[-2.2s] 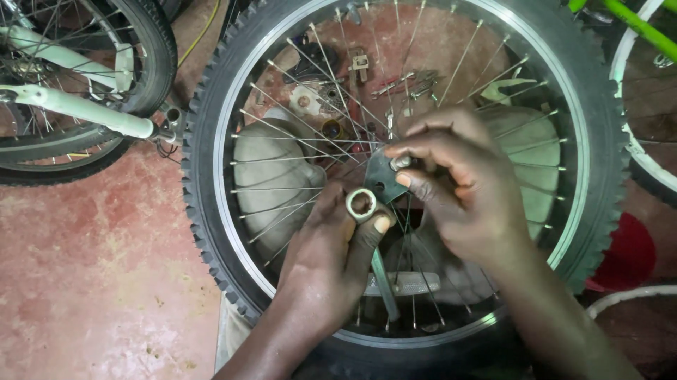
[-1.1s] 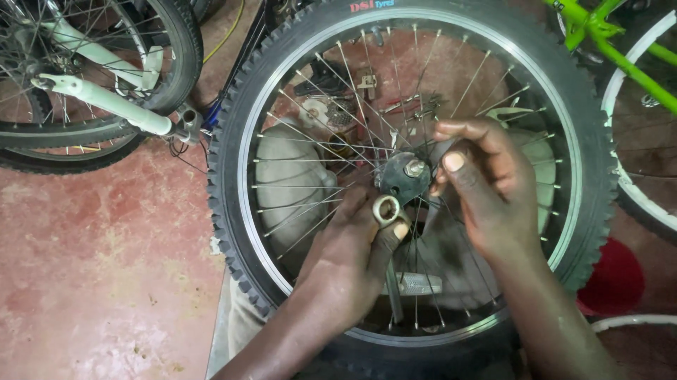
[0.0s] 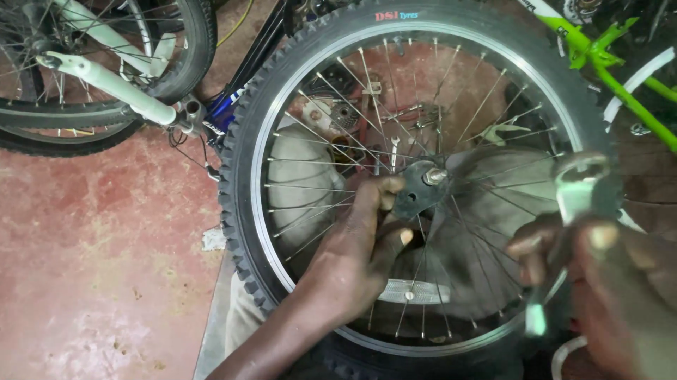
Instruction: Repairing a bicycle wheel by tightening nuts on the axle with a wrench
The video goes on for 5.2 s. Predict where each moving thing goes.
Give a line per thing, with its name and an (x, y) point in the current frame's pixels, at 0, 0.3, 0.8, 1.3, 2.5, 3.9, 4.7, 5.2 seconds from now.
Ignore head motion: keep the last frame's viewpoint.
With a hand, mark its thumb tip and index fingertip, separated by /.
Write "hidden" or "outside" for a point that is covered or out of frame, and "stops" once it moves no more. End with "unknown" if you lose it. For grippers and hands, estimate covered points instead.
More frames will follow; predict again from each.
silver ring wrench: (566, 241) (557, 205) (542, 141) (549, 147) (458, 283) (493, 200) (552, 220) (534, 226)
flat cone spanner with reddish handle: (379, 232) (376, 236) (374, 238) (376, 236) (385, 238) (342, 258) (360, 239) (371, 243)
left hand: (404, 238)/(404, 189) (405, 238)/(404, 182) (401, 236)/(403, 186) (401, 234)/(407, 182) (408, 237)/(408, 184) (367, 265)/(363, 207) (384, 236)/(389, 178) (393, 244)/(396, 179)
right hand: (595, 235)/(540, 252) (499, 198)/(483, 191) (471, 173)/(476, 175) (468, 167)/(491, 184) (443, 239)/(420, 222) (438, 172)/(435, 174) (501, 184)/(484, 170) (481, 197)/(465, 177)

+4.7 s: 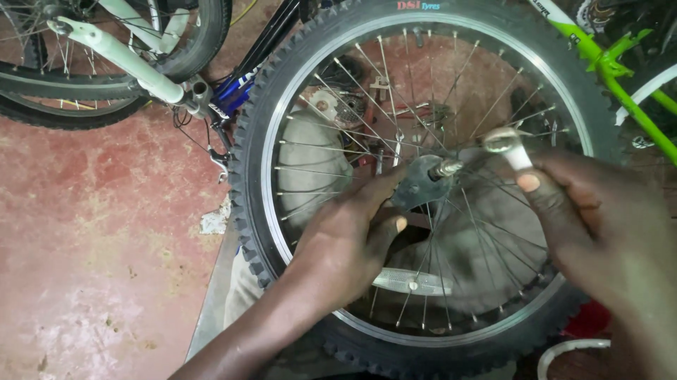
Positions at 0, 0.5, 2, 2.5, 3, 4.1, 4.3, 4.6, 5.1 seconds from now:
silver ring wrench: (571, 216) (552, 221) (562, 190) (564, 171) (553, 185) (557, 204) (562, 200) (514, 185) (525, 163)
flat cone spanner with reddish handle: (376, 225) (387, 229) (391, 224) (376, 210) (408, 237) (427, 246) (415, 251) (374, 260) (365, 260)
left hand: (401, 223)/(409, 166) (410, 232)/(417, 167) (410, 227)/(416, 163) (400, 218)/(412, 159) (430, 240)/(415, 179) (448, 236)/(416, 180) (437, 245)/(411, 181) (394, 247)/(369, 188) (386, 251)/(365, 192)
right hand: (522, 179)/(504, 164) (501, 190)/(485, 170) (485, 183)/(469, 182) (479, 171)/(468, 161) (480, 174)/(468, 180) (481, 182)/(472, 192) (469, 196)/(481, 181) (437, 174)/(447, 178) (478, 188)/(468, 172)

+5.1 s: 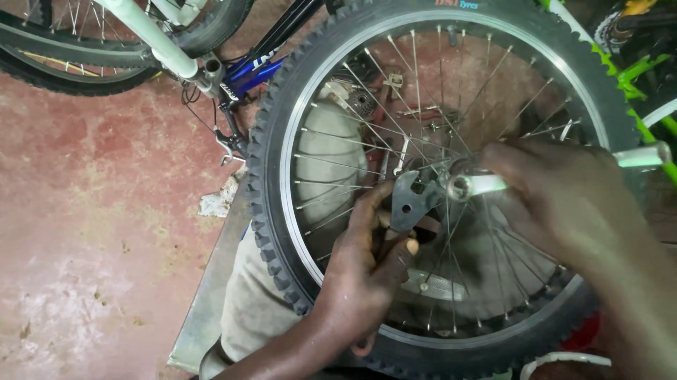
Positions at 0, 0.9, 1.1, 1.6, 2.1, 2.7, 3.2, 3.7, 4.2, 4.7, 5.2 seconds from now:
silver ring wrench: (561, 171) (598, 168) (585, 163) (571, 181) (569, 176) (580, 176) (596, 158) (588, 190) (588, 195) (588, 194) (595, 201)
flat cone spanner with reddish handle: (389, 253) (399, 241) (398, 229) (385, 167) (403, 139) (389, 172) (389, 159) (389, 171) (389, 169) (389, 178) (391, 190)
left hand: (412, 246)/(394, 185) (423, 240)/(426, 171) (422, 232)/(433, 163) (414, 176)/(455, 145) (421, 161)/(475, 149) (418, 172)/(466, 153) (396, 161)/(467, 138) (416, 174)/(461, 154) (432, 172)/(465, 145) (399, 187)/(457, 147) (428, 216)/(456, 148)
right hand: (507, 192)/(499, 175) (537, 149)/(536, 128) (532, 168)/(536, 142) (483, 194)/(510, 167) (525, 182)/(503, 162) (518, 181)/(508, 157) (516, 172)/(510, 152) (492, 193)/(509, 164) (482, 189)/(502, 169) (482, 192)/(502, 170) (475, 190)/(496, 166)

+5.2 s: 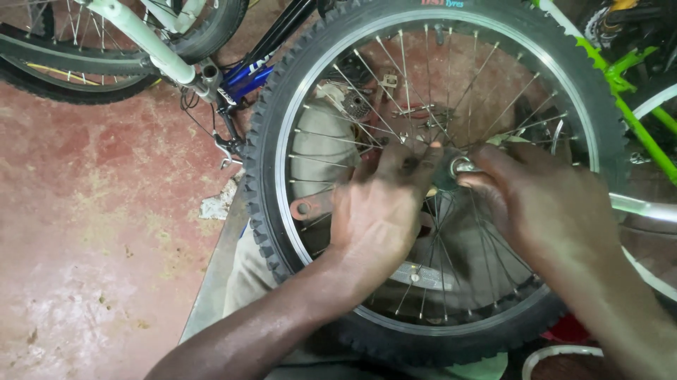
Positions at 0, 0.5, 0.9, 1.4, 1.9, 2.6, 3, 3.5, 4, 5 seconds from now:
silver ring wrench: (571, 192) (587, 170) (547, 166) (544, 154) (541, 158) (544, 167) (548, 169) (548, 170) (550, 157) (556, 169)
flat cone spanner with reddish handle: (381, 188) (386, 183) (358, 181) (319, 186) (320, 186) (345, 191) (360, 196) (358, 200) (356, 201) (365, 180)
left hand: (417, 212)/(441, 146) (409, 182)/(443, 147) (398, 193)/(406, 149) (357, 190)/(366, 146) (362, 194)/(364, 149) (386, 198)/(388, 160) (404, 204)/(405, 166) (396, 207)/(399, 167) (399, 210)/(398, 167) (363, 193)/(425, 147)
right hand: (460, 186)/(479, 162) (488, 189)/(487, 154) (464, 171)/(481, 160) (504, 175)/(482, 168) (491, 185)/(479, 160) (482, 180)/(485, 174) (504, 188)/(484, 170) (501, 183)/(477, 175) (463, 224)/(480, 175) (499, 176)/(511, 137)

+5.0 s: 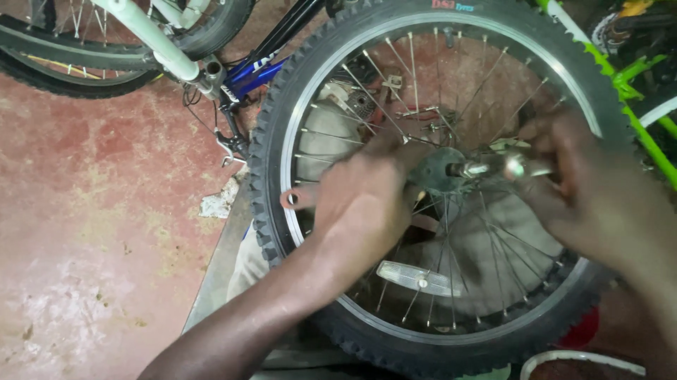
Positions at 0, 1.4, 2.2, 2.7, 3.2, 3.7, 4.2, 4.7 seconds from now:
silver ring wrench: (571, 174) (592, 168) (585, 161) (583, 179) (584, 194) (587, 191) (588, 196) (589, 198)
flat cone spanner with reddish handle: (374, 183) (401, 212) (388, 199) (409, 222) (416, 220) (415, 220) (416, 220) (419, 224)
left hand: (373, 196)/(438, 150) (431, 212)/(437, 161) (419, 194)/(441, 158) (443, 214)/(440, 178) (451, 205)/(436, 162) (451, 207)/(432, 171) (452, 205)/(448, 164) (452, 207)/(446, 164)
right hand: (512, 181)/(525, 141) (503, 186)/(489, 153) (504, 181)/(478, 158) (493, 190)/(479, 168) (494, 189)/(492, 166) (494, 187)/(496, 167) (496, 192)/(481, 154) (482, 193)/(479, 148)

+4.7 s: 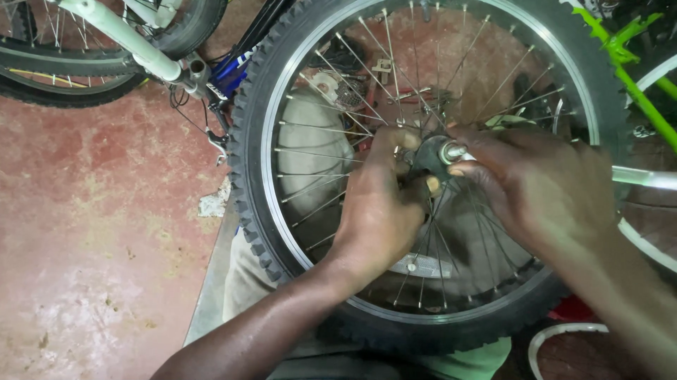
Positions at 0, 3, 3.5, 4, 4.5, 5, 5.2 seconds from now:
bicycle wheel with knobby tyre: (428, 156) (472, 156) (471, 163) (438, 174) (587, 139) (537, 83) (552, 42)
left hand: (428, 189)/(419, 145) (489, 159)/(484, 142) (492, 158)/(481, 144) (476, 151)/(468, 139) (529, 4)/outside outside outside
right hand: (459, 172)/(454, 127) (645, 250)/(632, 232) (630, 239)/(615, 215) (631, 185)/(632, 184) (619, 141)/(560, 116) (456, 57)/(442, 70) (445, 70)/(450, 83)

